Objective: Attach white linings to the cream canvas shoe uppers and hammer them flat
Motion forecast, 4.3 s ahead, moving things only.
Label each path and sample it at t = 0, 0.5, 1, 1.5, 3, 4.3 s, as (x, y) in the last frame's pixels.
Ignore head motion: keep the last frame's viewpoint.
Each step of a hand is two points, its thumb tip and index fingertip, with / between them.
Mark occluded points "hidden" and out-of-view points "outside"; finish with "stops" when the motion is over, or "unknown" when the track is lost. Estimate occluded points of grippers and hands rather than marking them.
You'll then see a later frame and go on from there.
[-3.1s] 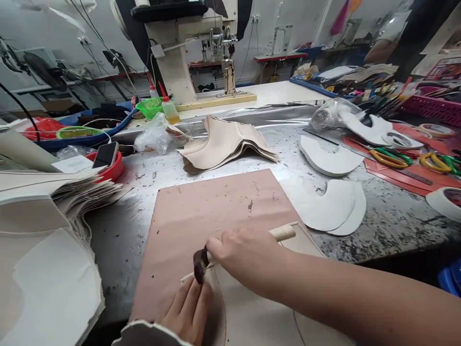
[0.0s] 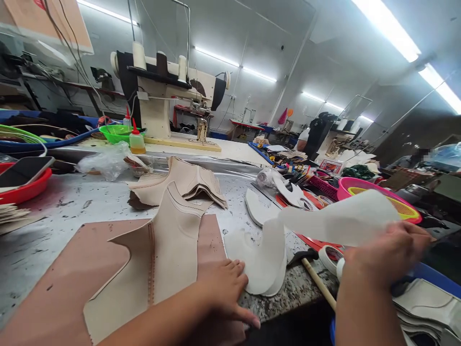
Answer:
cream canvas shoe upper: (155, 269) (165, 263) (162, 278) (157, 288) (161, 280) (165, 264)
white U-shaped lining: (339, 221) (140, 321) outside outside (143, 335) (149, 308)
left hand: (263, 330)/(252, 278) (136, 291)/(148, 277) (115, 329)/(135, 307) (101, 338)/(124, 319) outside/(172, 345) (144, 345)/(146, 269)
right hand: (368, 226)/(335, 215) (190, 297)/(184, 295) (173, 341)/(169, 322) outside (181, 290)/(181, 284) outside

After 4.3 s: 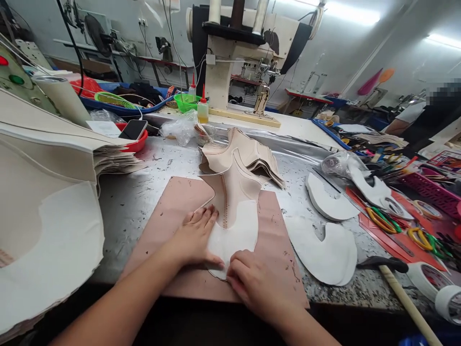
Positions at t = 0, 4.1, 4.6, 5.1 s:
hammer with wooden handle: (400, 291) (400, 291) (402, 286) (337, 252)
cream canvas shoe upper: (229, 216) (85, 191) stops
white U-shaped lining: (232, 242) (89, 225) stops
cream canvas shoe upper: hidden (274, 267) (268, 282) (286, 284)
left hand: (223, 265)/(217, 215) (270, 290)/(289, 298) (267, 258)/(271, 248) (279, 241)/(281, 248)
right hand: (231, 274)/(227, 280) (349, 254)/(345, 243) (390, 272)/(387, 264) (313, 244)/(312, 246)

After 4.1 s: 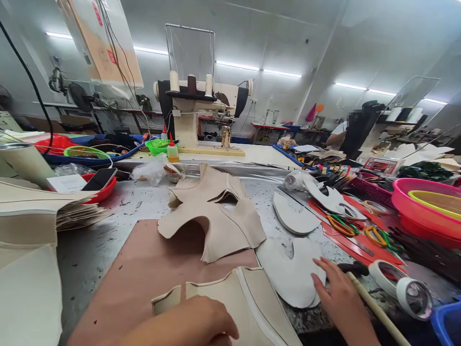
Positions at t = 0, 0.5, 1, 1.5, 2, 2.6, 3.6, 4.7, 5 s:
hammer with wooden handle: (369, 300) (369, 298) (297, 276) (287, 276) (285, 277) (285, 273) (270, 280) (248, 283) (240, 288)
cream canvas shoe upper: (234, 308) (239, 329) (254, 325) (252, 323) (252, 325) (243, 329) (242, 342) outside outside
left hand: (229, 338)/(249, 343) (237, 297)/(242, 284) (246, 274)/(250, 282) (248, 277)/(249, 287) (247, 278)/(249, 289) (236, 277)/(240, 288) (226, 283)/(232, 293) (187, 294)/(193, 305) (186, 300)/(192, 306)
right hand: (314, 273)/(311, 261) (356, 284)/(355, 276) (278, 270)/(279, 272) (278, 269)/(276, 274) (277, 266)/(269, 268) (272, 266)/(263, 265) (266, 271)/(258, 275) (239, 281)/(231, 287) unknown

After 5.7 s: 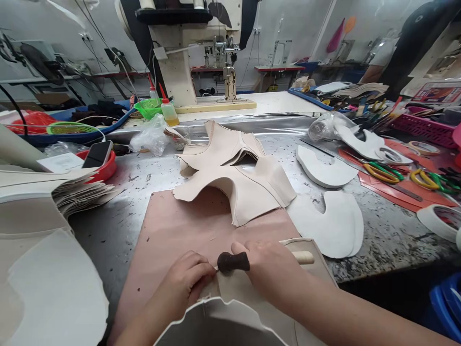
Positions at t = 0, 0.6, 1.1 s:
hammer with wooden handle: (259, 259) (256, 279) (255, 264)
cream canvas shoe upper: (249, 303) (234, 310) (225, 314)
left hand: (208, 271)/(216, 275) (203, 282)/(209, 291) (195, 287)/(205, 295)
right hand: (252, 256)/(243, 262) (253, 273)/(243, 280) (242, 263)/(231, 267)

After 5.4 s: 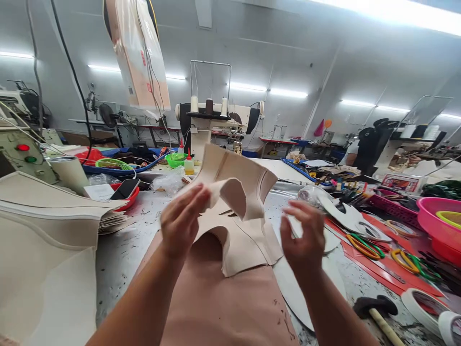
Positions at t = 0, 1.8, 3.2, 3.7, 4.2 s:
cream canvas shoe upper: (232, 181) (249, 327) (224, 301) (214, 317) (220, 310)
left hand: (192, 208)/(203, 195) (254, 338)/(259, 318) unknown
right hand: (282, 220)/(276, 210) (277, 310)/(280, 319) (265, 334)/(261, 326) (310, 338)/(303, 322) outside/(264, 332)

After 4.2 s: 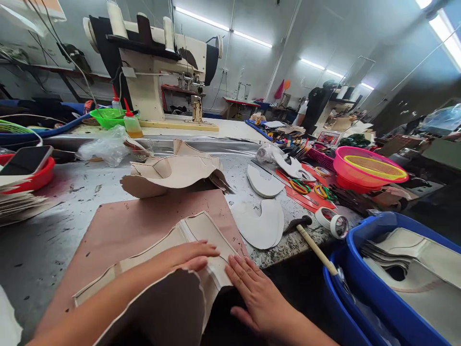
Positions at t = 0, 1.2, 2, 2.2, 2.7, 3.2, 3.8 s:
cream canvas shoe upper: (176, 269) (175, 263) (177, 265) (176, 265) (174, 263) (175, 264) (169, 280)
left hand: (205, 259)/(214, 258) (220, 286)/(228, 259) (223, 289)/(228, 261) (224, 288)/(229, 261) (220, 287)/(228, 261) (222, 287)/(229, 262) (207, 268)/(214, 246)
right hand: (234, 313)/(220, 271) (250, 276)/(252, 278) (255, 309)/(251, 295) (262, 312)/(255, 301) (271, 288)/(271, 303) (263, 280)/(263, 291) (213, 302)/(195, 298)

